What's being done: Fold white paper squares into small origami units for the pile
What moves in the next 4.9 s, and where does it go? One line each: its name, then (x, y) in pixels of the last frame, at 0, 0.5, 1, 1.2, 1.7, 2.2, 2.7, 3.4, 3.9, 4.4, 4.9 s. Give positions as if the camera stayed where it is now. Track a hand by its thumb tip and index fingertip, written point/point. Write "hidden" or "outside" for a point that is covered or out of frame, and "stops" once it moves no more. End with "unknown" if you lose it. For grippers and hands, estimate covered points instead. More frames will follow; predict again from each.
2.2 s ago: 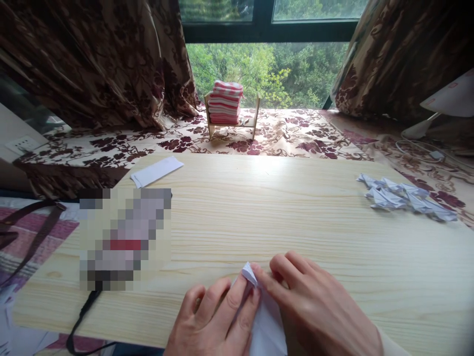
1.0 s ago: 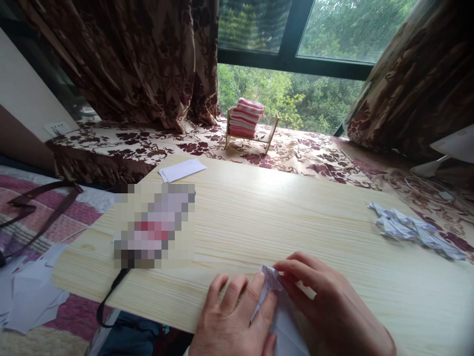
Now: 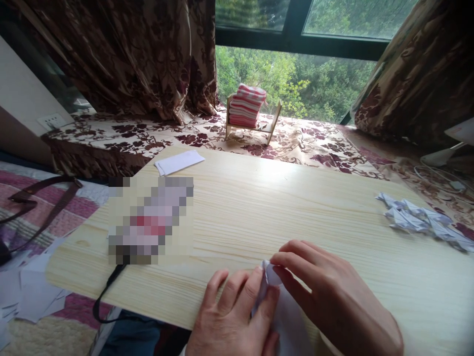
white folded origami paper: (283, 314) (281, 313) (282, 312) (282, 311) (275, 308) (282, 308) (278, 312) (280, 309) (275, 310) stops
left hand: (281, 328)/(278, 289) (278, 327)/(278, 289) (275, 328)/(277, 292) (275, 328)/(277, 294) (246, 300)/(259, 282) (269, 318)/(276, 295) (270, 319)/(281, 294) (285, 329)/(278, 288) (285, 333)/(275, 291) stops
right hand: (276, 266)/(270, 273) (293, 295)/(281, 298) (287, 285)/(283, 296) (285, 288)/(287, 303) (283, 282)/(290, 303) (291, 295)/(285, 297) (307, 300)/(290, 303) (286, 273)/(276, 270) (283, 283)/(272, 273) (281, 279)/(271, 280) (291, 297)/(266, 269)

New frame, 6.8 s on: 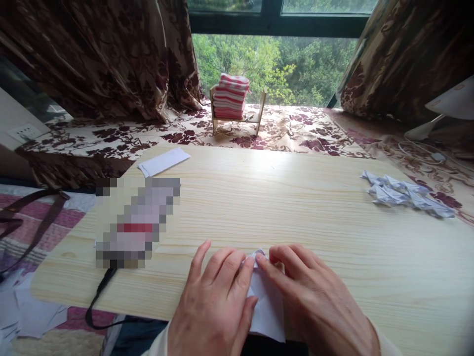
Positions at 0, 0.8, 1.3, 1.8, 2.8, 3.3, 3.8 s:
white folded origami paper: (265, 297) (265, 295) (264, 295) (267, 295) (258, 300) (259, 311) (258, 324)
left hand: (253, 294)/(258, 264) (254, 289)/(258, 259) (252, 291)/(257, 262) (255, 281)/(269, 257) (231, 266)/(235, 266) (243, 278)/(239, 281) (243, 292)/(244, 293)
right hand: (272, 277)/(254, 258) (289, 280)/(261, 252) (284, 290)/(264, 261) (287, 296)/(264, 267) (283, 259)/(268, 252) (264, 264)/(259, 262) (264, 278)/(264, 283)

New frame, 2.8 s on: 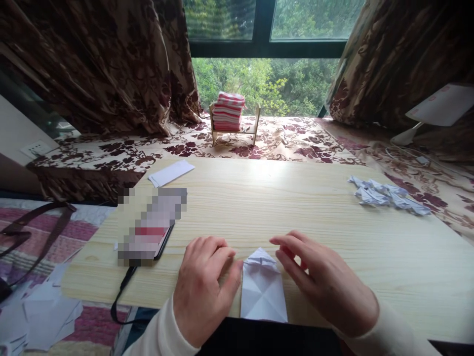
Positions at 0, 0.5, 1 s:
white folded origami paper: (262, 287) (264, 300) (263, 310)
left hand: (238, 260)/(241, 261) (248, 273)/(245, 274) (249, 285)/(250, 284)
right hand: (282, 253)/(269, 249) (266, 261)/(262, 260) (267, 273)/(267, 276)

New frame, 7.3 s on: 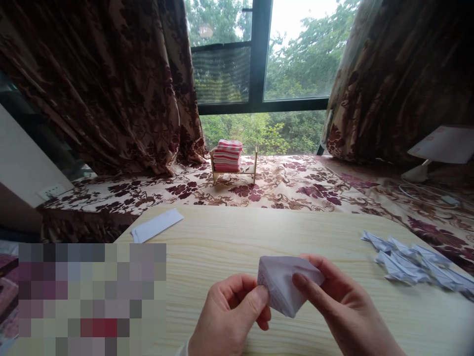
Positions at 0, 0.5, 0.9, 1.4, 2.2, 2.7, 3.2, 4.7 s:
white folded origami paper: (285, 283) (288, 281) (291, 287) (274, 272) (268, 267) (275, 276) outside outside
left hand: (270, 286)/(270, 308) (271, 295)/(279, 310) (268, 298)/(275, 320) (265, 291)/(265, 311) (263, 288)/(262, 309) (266, 286)/(267, 301) unknown
right hand: (295, 274)/(287, 264) (275, 291)/(265, 291) (275, 291)/(276, 318) (279, 283)/(277, 309) (297, 264)/(292, 285) (273, 289)/(289, 319) outside outside

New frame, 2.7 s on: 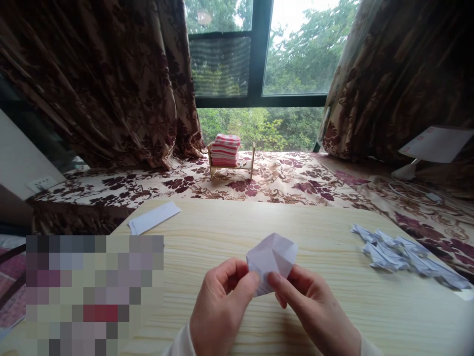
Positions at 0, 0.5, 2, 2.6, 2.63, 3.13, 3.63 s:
white folded origami paper: (270, 262) outside (272, 346) stops
right hand: (268, 273)/(282, 301) (262, 355)/outside outside/(261, 339) outside/(262, 349) outside/(262, 349) outside/(260, 345) outside/(261, 355)

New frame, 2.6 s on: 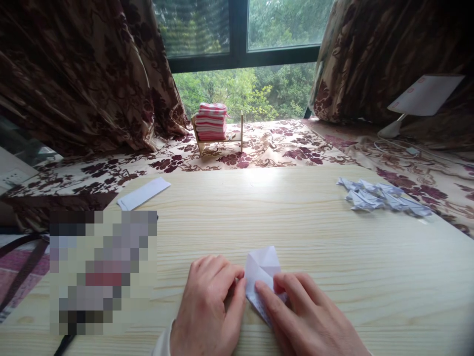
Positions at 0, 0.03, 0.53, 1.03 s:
left hand: (240, 280)/(246, 287) (241, 281)/(247, 287) (237, 295)/(251, 280) (239, 299)/(256, 288)

